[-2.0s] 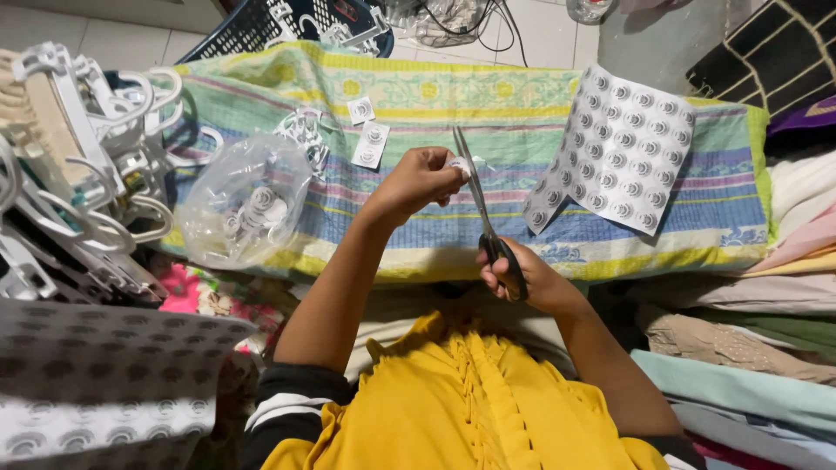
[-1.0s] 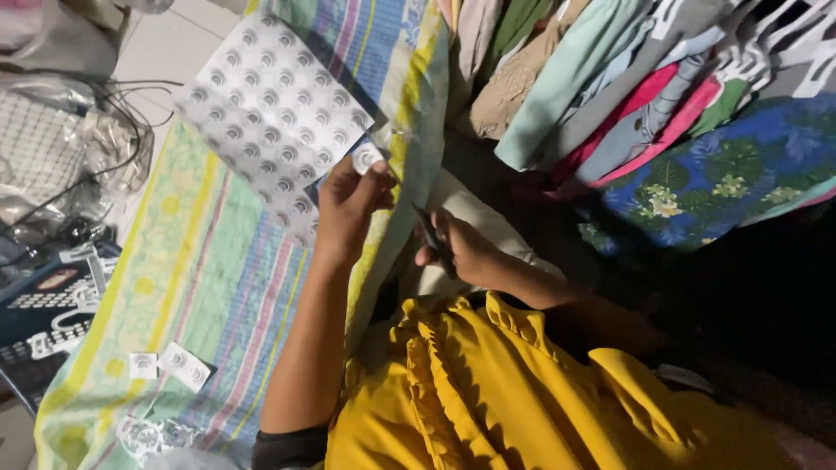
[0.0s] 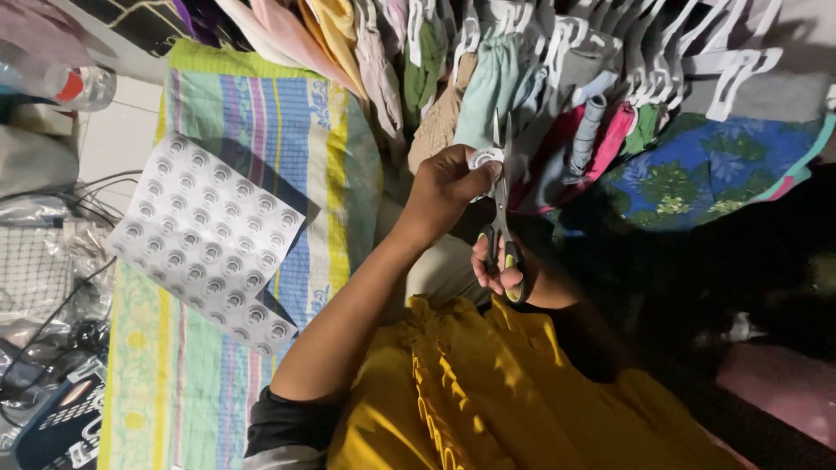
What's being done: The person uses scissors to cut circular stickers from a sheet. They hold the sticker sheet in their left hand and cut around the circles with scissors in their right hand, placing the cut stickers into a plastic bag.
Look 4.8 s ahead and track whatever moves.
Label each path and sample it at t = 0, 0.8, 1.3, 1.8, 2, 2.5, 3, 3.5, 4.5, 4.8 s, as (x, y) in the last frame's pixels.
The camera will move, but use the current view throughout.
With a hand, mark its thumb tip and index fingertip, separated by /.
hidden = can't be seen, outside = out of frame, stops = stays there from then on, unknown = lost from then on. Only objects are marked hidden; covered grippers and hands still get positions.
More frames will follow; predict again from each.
black-handled scissors: (500, 219) (501, 210) (495, 212) (506, 222) (508, 221) (509, 215) (501, 213) (498, 217) (491, 225) (486, 230)
round white logo sticker: (486, 159) (484, 140) (478, 149) (491, 156) (495, 152) (500, 150) (493, 151) (489, 156) (479, 160) (474, 166)
left hand: (491, 170)/(484, 178) (494, 153)/(487, 157) (482, 163)/(480, 166) (495, 172)/(490, 174) (498, 171)/(494, 174) (500, 162)/(498, 173) (494, 166)/(493, 171) (492, 172)/(487, 176) (489, 169)/(485, 177) (483, 176)/(476, 184)
right hand: (511, 282)/(479, 255) (496, 255)/(481, 229) (496, 268)/(471, 247) (486, 279)/(480, 247) (496, 280)/(479, 243) (521, 283)/(474, 245) (516, 275)/(473, 259) (506, 276)/(475, 267) (491, 269)/(468, 258) (501, 289)/(462, 269)

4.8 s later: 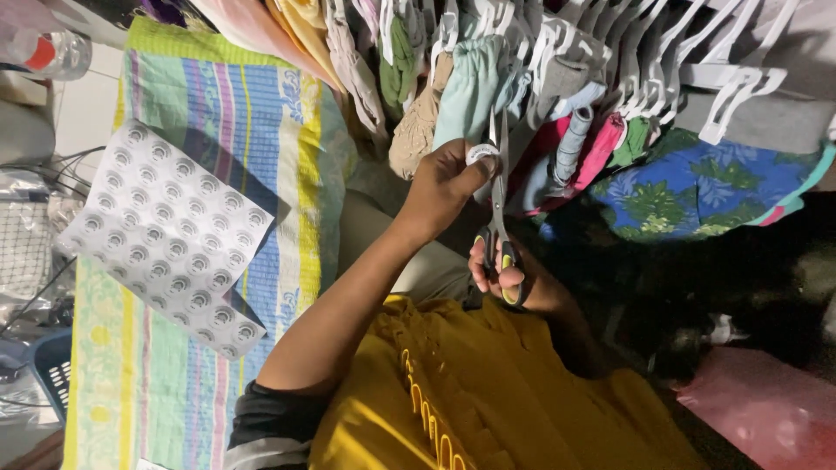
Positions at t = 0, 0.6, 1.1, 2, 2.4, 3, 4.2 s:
black-handled scissors: (498, 219) (488, 217) (481, 217) (467, 226) (436, 205) (316, 343) (176, 411)
round white logo sticker: (482, 155) (468, 162) (459, 164) (431, 177) (363, 201) (255, 366) outside
left hand: (492, 166)/(485, 175) (480, 169)/(476, 176) (470, 174)/(466, 179) (444, 186)/(442, 188) (377, 208)/(378, 204) (259, 366)/(268, 356) outside
right hand: (513, 282)/(473, 259) (507, 274)/(467, 257) (501, 275)/(459, 254) (476, 275)/(461, 266) (468, 244)/(446, 238) (345, 357)/(352, 344) (186, 425)/(198, 410)

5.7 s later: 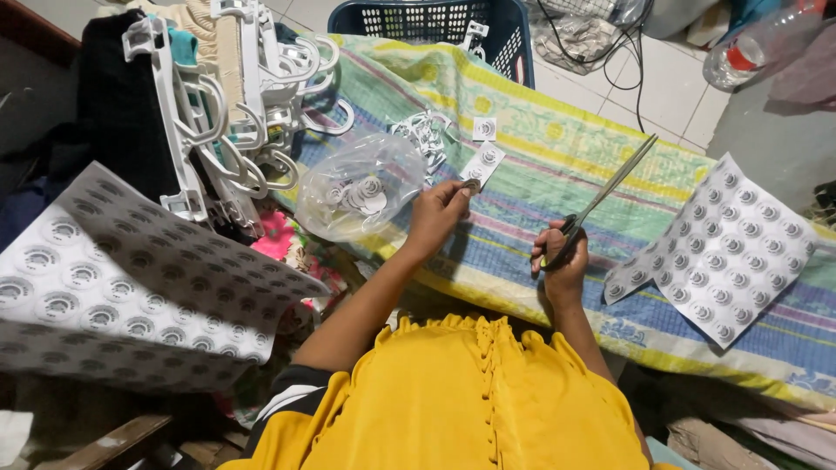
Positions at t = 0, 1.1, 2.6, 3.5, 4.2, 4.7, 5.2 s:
black-handled scissors: (580, 217) (576, 222) (575, 227) (579, 222) (574, 274) (543, 298) (545, 295)
square-cut white logo sticker: (485, 129) (485, 129) (485, 129) hidden (543, 221) (542, 246) (542, 249)
left hand: (469, 193)/(475, 192) (497, 205)/(501, 203) (368, 191)/(360, 176) (486, 135)/(486, 132) (548, 227)/(543, 224) (549, 249)/(539, 255) (548, 251)/(538, 258)
right hand: (555, 227)/(554, 223) (551, 230)/(552, 226) (552, 234)/(552, 230) (554, 236)/(553, 231) (558, 312)/(538, 286) (542, 337)/(518, 317) (553, 341)/(518, 320)

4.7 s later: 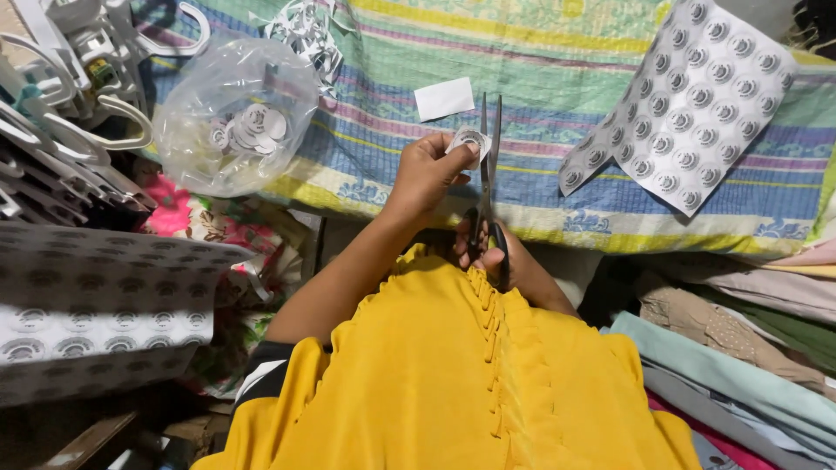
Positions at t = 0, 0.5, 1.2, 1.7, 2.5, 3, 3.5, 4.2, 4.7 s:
square-cut white logo sticker: (469, 145) (471, 147) (469, 146) (468, 147) (455, 148) (452, 150) (456, 144) (458, 149) (455, 152)
left hand: (478, 147)/(470, 155) (479, 148)/(471, 157) (478, 147)/(470, 158) (475, 148)/(468, 159) (461, 157)/(454, 162) (460, 160)/(453, 164) (467, 151)/(462, 155) (470, 156)/(462, 162) (465, 159)/(457, 163)

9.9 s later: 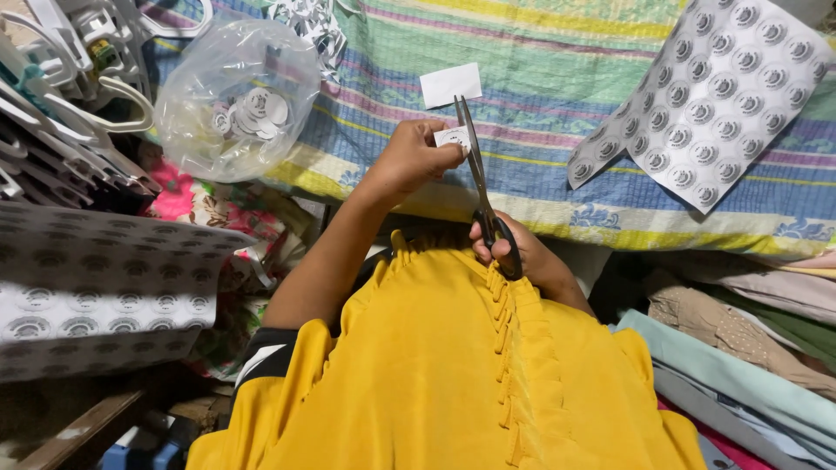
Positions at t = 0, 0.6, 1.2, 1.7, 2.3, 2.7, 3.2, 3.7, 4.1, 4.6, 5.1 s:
left hand: (462, 155)/(456, 155) (467, 149)/(463, 152) (476, 148)/(468, 154) (473, 147)/(467, 154) (464, 154)/(457, 157) (461, 156)/(458, 159) (455, 160)/(450, 163) (467, 135)/(460, 143) (473, 146)/(464, 154) (468, 147)/(461, 155) (461, 148)/(454, 155)

